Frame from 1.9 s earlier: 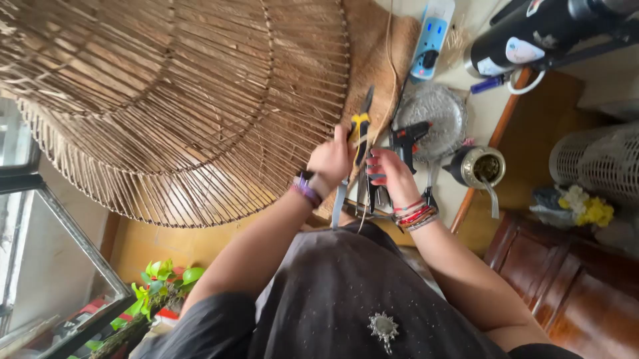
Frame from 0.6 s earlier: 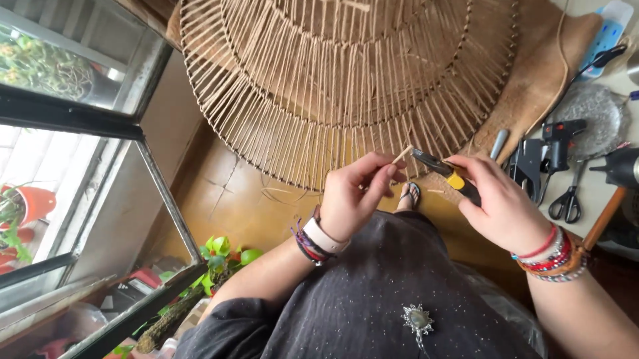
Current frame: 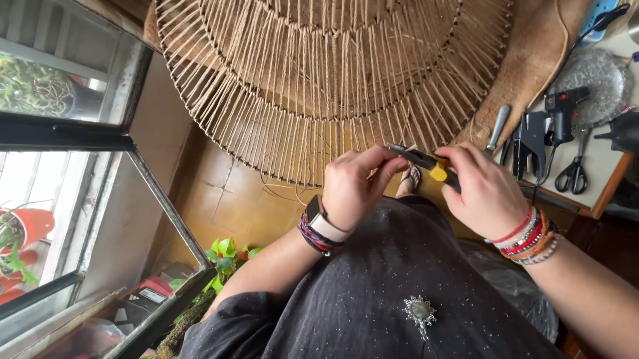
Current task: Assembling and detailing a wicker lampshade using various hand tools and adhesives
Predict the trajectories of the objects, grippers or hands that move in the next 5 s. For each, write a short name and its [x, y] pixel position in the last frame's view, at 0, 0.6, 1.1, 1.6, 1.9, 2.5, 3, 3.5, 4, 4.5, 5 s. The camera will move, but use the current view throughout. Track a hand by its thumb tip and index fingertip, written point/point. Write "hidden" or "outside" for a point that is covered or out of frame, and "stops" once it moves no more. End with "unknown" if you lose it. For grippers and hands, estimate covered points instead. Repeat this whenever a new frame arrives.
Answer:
yellow and black needle-nose pliers: [435, 169] [441, 163] [448, 161] [460, 163] [462, 162] [497, 125] [496, 115] stops
black and orange hot glue gun: [564, 106] [564, 106] [564, 106] [564, 106] [564, 106] [564, 106] [560, 101] [588, 99] [622, 105] outside outside
tan wicker cord strand: [409, 151] [419, 144] [418, 157] [429, 152] [441, 144] [481, 129] [526, 124] [566, 120] [587, 126] outside outside
left hand: [403, 162]/[394, 163] [414, 155]/[410, 158] [422, 158]/[421, 154] [436, 157]/[439, 148] [444, 153]/[441, 151] [480, 135]/[480, 140] [522, 131]/[525, 137] [564, 127]/[567, 132] [582, 131]/[589, 128] outside outside
right hand: [448, 181]/[442, 149] [458, 170]/[452, 153] [460, 173]/[454, 152] [467, 179]/[467, 157] [472, 179]/[469, 156] [469, 139]/[486, 147] [545, 128]/[569, 117] [571, 112]/[585, 109] [612, 119]/[604, 129] outside outside

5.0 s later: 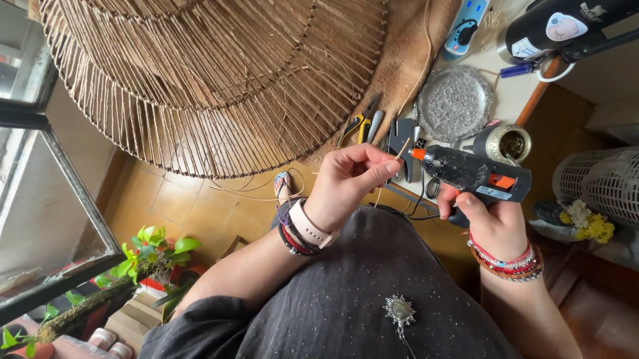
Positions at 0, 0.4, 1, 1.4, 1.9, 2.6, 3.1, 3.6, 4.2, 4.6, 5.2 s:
black and orange hot glue gun: [473, 175] [471, 177] [475, 171] [461, 146] [462, 150] [455, 170] [450, 164] [454, 158] [458, 143] [457, 111] [456, 119]
tan wicker cord strand: [402, 151] [402, 154] [389, 148] [382, 146] [380, 145] [388, 149] [389, 147] [389, 143] [395, 141] [379, 135] [247, 101]
left hand: [397, 167]/[395, 170] [397, 169]/[395, 173] [386, 162]/[383, 166] [379, 159]/[376, 163] [378, 159]/[374, 163] [386, 162]/[381, 167] [390, 157]/[385, 159] [391, 154]/[386, 157] [395, 153]/[390, 156] [378, 143]/[375, 145] [256, 112]/[257, 108]
right hand: [463, 194]/[447, 196] [457, 195]/[450, 198] [472, 193]/[447, 180] [464, 176]/[488, 149] [456, 179]/[491, 128] [453, 190]/[433, 179] [440, 177]/[428, 192] [445, 169]/[432, 186] [446, 158]/[435, 166] [450, 117]/[454, 117] [351, 113]/[346, 105]

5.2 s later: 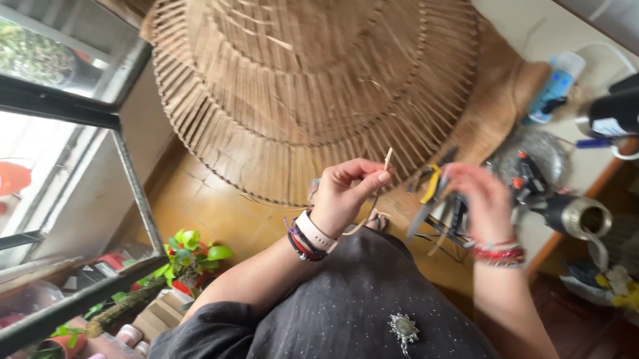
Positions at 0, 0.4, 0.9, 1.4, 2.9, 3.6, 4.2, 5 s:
tan wicker cord strand: [386, 163] [316, 120] [319, 72] [312, 66] [295, 77] [295, 74] stops
left hand: [396, 175]/[394, 170] [313, 121]/[318, 117] [271, 56]/[289, 47] [255, 43]/[275, 38] [272, 43]/[286, 50] [271, 45]/[285, 50] [271, 44]/[284, 50] [273, 49]/[288, 51]
right hand: [456, 175]/[451, 165] [334, 135]/[330, 141] [328, 84]/[328, 89] [320, 82]/[322, 86] [309, 91]/[311, 105] [310, 89]/[311, 101] [314, 91]/[313, 105] [313, 90]/[317, 106]

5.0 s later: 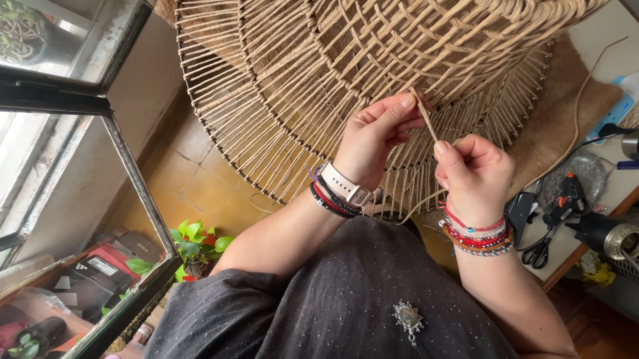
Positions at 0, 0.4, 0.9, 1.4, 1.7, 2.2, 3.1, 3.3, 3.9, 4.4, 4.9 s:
yellow and black needle-nose pliers: hidden hidden [477, 193] [477, 193] [477, 193] [482, 189] [485, 185] [499, 186] [594, 157] [458, 161] [464, 130]
tan wicker cord strand: [429, 125] [440, 119] [451, 111] [452, 115] [445, 120] [441, 151] [416, 148] [415, 152] [398, 141] [393, 116] [394, 108]
left hand: [412, 100]/[419, 97] [415, 116]/[428, 102] [424, 110]/[441, 97] [438, 112]/[444, 97] [435, 111]/[441, 102] [424, 120]/[425, 117] [416, 112]/[416, 110] [421, 110]/[418, 111] [405, 117]/[404, 120] [397, 118]/[394, 124] [398, 118]/[395, 122]
right hand: [440, 143]/[445, 163] [452, 135]/[460, 151] [471, 126]/[487, 139] [466, 127]/[481, 139] [455, 131]/[473, 147] [495, 159]/[488, 158] [469, 191]/[503, 190] [476, 184]/[506, 192] [590, 174]/[574, 150] [473, 180]/[457, 166] [487, 154]/[475, 116]

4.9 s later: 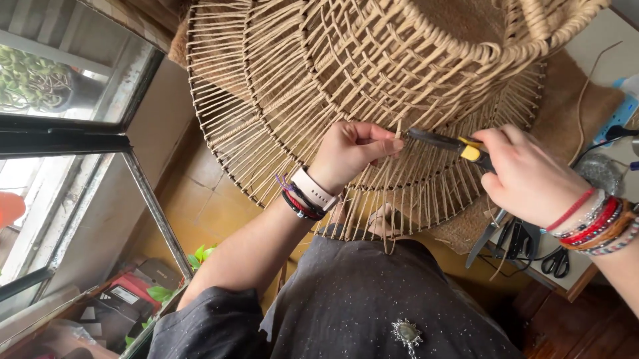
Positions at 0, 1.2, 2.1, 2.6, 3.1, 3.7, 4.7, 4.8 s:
yellow and black needle-nose pliers: [467, 150] [449, 151] [444, 154] [445, 151] [439, 148] stops
left hand: [401, 146]/[399, 149] [393, 140]/[390, 153] [396, 151]/[396, 156] [396, 147]/[402, 161] [391, 147]/[409, 153] [391, 152]/[404, 160] [391, 157]/[405, 149] [391, 158]/[405, 149]
right hand: [493, 171]/[477, 136] [471, 165]/[460, 145] [466, 168]/[454, 149] [456, 165]/[450, 149] [457, 160]/[446, 140] [452, 166]/[438, 145] [457, 164]/[445, 149] [451, 165]/[441, 149]

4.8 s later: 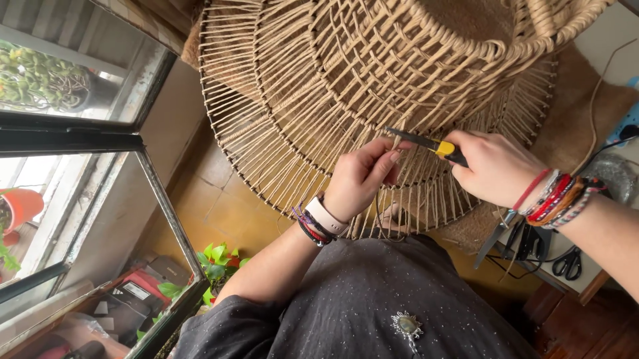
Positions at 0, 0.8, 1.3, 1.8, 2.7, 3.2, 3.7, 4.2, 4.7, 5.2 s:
yellow and black needle-nose pliers: [443, 149] [517, 216] [528, 188] [536, 166] stops
black plier stapler: [531, 242] [531, 242] [541, 218] [561, 218] [489, 192] [460, 158] [438, 161] stops
tan wicker cord strand: [396, 143] hidden hidden hidden [419, 142] [396, 132] [392, 128] stops
left hand: [395, 154]/[410, 145] [534, 219]/[526, 216] [526, 202]/[530, 180] [554, 208]/[553, 192] [404, 161]/[415, 150] [391, 141]/[405, 147] [387, 142]/[389, 146] [387, 142]/[386, 142] stops
right hand: [456, 162]/[446, 146] [502, 218]/[514, 216] [524, 245]/[560, 236] [548, 231]/[553, 234] [481, 207]/[486, 177] [458, 174]/[462, 157] [434, 173]/[437, 150] [437, 167]/[437, 150] [436, 171]/[437, 151] [435, 169]/[443, 153]

